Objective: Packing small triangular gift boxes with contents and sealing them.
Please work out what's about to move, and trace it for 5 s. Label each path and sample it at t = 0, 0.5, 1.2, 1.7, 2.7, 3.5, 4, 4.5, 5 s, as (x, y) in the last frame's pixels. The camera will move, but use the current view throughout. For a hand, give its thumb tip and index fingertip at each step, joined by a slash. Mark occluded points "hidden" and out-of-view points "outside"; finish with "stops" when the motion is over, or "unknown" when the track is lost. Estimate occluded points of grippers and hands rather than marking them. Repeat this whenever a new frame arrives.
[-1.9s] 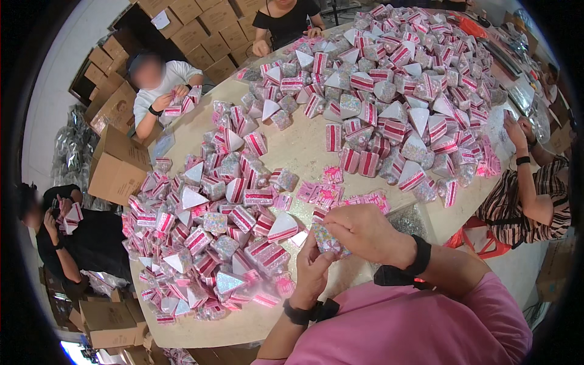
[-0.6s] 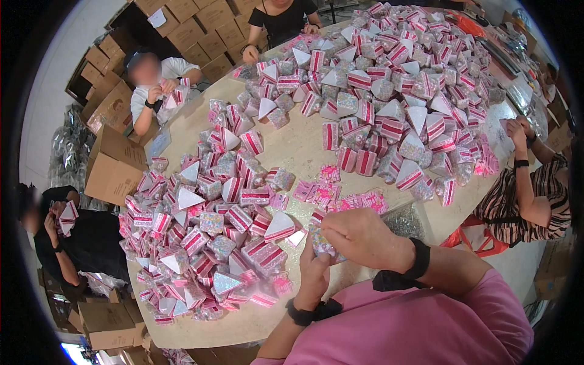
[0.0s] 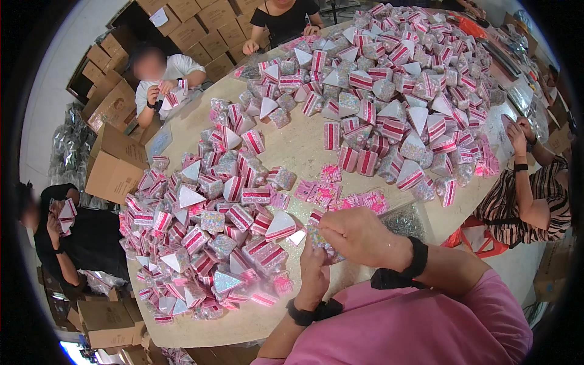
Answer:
pink striped triangular gift box: (322, 237) (323, 239) (308, 234) (309, 235) (310, 234) (319, 228) (311, 236) hidden hidden
left hand: (323, 249)/(318, 222) (339, 257)/(325, 223) (324, 248)/(287, 218) (324, 248)/(284, 220) (323, 244)/(286, 219) (326, 244)/(294, 217) (323, 250)/(292, 224) (149, 260)/(139, 257) (288, 256)/(279, 243)
right hand: (325, 232)/(328, 232) (324, 229)/(327, 228) (338, 255)/(337, 248) (338, 255)/(341, 252) (337, 246)/(337, 245) (331, 241)/(336, 236) (327, 243)/(331, 243) (368, 244)/(367, 246) (393, 241)/(390, 234)

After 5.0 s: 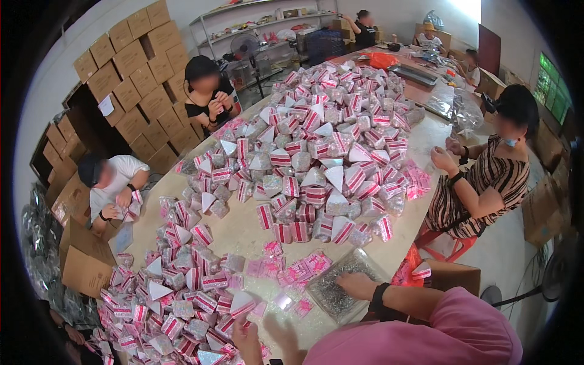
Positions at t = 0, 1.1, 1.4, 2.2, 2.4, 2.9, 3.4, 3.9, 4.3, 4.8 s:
small pink tag with shiny back: (285, 300) (285, 300) (285, 300) (285, 300) (285, 300) (285, 300) (285, 300) (283, 300) (284, 303) (305, 304)
thin silver string: hidden hidden hidden (346, 285) (344, 288) (336, 288) (361, 278) (353, 286) (340, 286) (312, 294)
left hand: (253, 324)/(244, 316) (291, 319)/(286, 309) (322, 308)/(320, 294) (344, 287)/(343, 284) (339, 288)/(337, 289) (333, 289)/(334, 293) (289, 318)/(289, 317) (291, 304)/(277, 298) (281, 305)/(276, 305) (302, 314)/(300, 309)
right hand: (348, 287)/(343, 283) (346, 285)/(349, 285) (344, 285)/(348, 285) (350, 285)/(352, 290) (347, 286)/(349, 290) (338, 282)/(337, 285) (362, 272)/(363, 271) (354, 283)/(355, 283) (340, 286)/(341, 284) (312, 293)/(312, 292)

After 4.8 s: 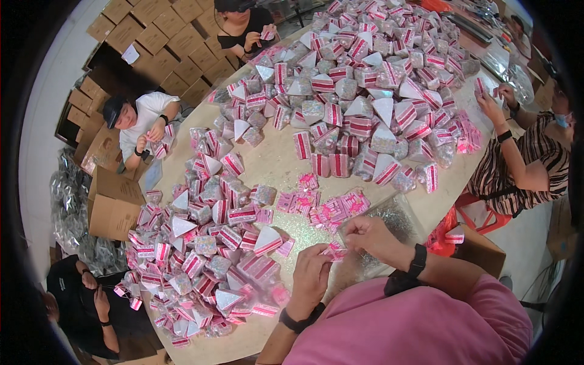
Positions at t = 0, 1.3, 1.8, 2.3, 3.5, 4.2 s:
small pink tag with shiny back: (334, 252) (330, 251) (332, 252) (366, 277) hidden hidden
thin silver string: (344, 240) (335, 258) (351, 274) (339, 259) (363, 240) (400, 239)
left hand: (330, 262)/(328, 257) (332, 262)/(329, 255) (337, 273)/(333, 251) (340, 261)/(337, 263) (337, 226)/(335, 234) (323, 167)/(316, 156)
right hand: (344, 239)/(345, 238) (336, 255)/(335, 259) (337, 264)/(341, 269) (345, 266)/(339, 259) (368, 242)/(367, 239) (401, 240)/(401, 240)

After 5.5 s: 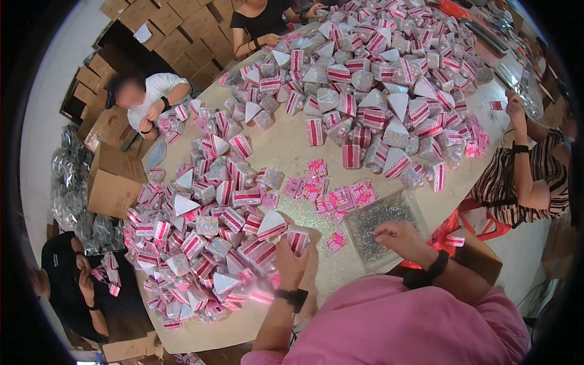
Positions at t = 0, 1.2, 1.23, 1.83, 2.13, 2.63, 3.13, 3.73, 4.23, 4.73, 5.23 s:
pink striped triangular gift box: (297, 243) (305, 226) (305, 226) (301, 226) (301, 227) (300, 228) (309, 231) (325, 235) (289, 220) stops
thin silver string: (375, 236) (324, 234) (324, 234) (326, 226) (326, 226) (325, 222) hidden hidden hidden hidden hidden
left hand: (308, 247)/(289, 234) (315, 243)/(306, 217) (316, 242)/(305, 217) (325, 237)/(277, 216) (325, 238)/(281, 218) (328, 239)/(279, 220) (307, 234)/(293, 225) (323, 234)/(325, 220) (293, 227)/(287, 209) (303, 229)/(285, 211) (310, 228)/(279, 213)
right hand: (378, 240)/(376, 236) (333, 235)/(326, 233) (332, 235)/(326, 233) (334, 231)/(329, 224) (336, 229)/(330, 225) (335, 229)/(331, 225) (332, 227)/(330, 226) (327, 222)/(323, 221) (317, 227)/(313, 223) (316, 228)/(313, 225) (319, 227)/(321, 226)

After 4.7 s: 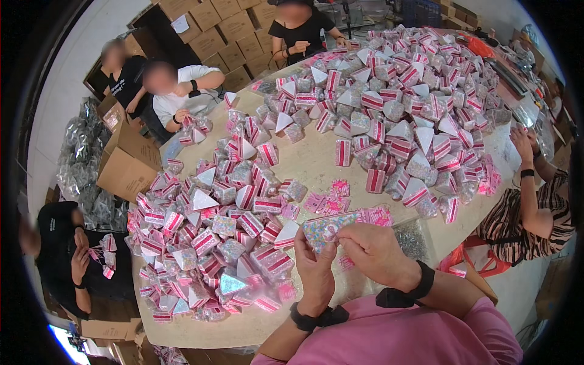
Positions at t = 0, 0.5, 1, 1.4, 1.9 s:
pink striped triangular gift box: (326, 233) (324, 233) (326, 235) (314, 230) (318, 232)
left hand: (331, 241)/(312, 223) (336, 242)/(305, 224) (333, 240)/(313, 226) (315, 240)/(309, 224) (320, 242)/(307, 227)

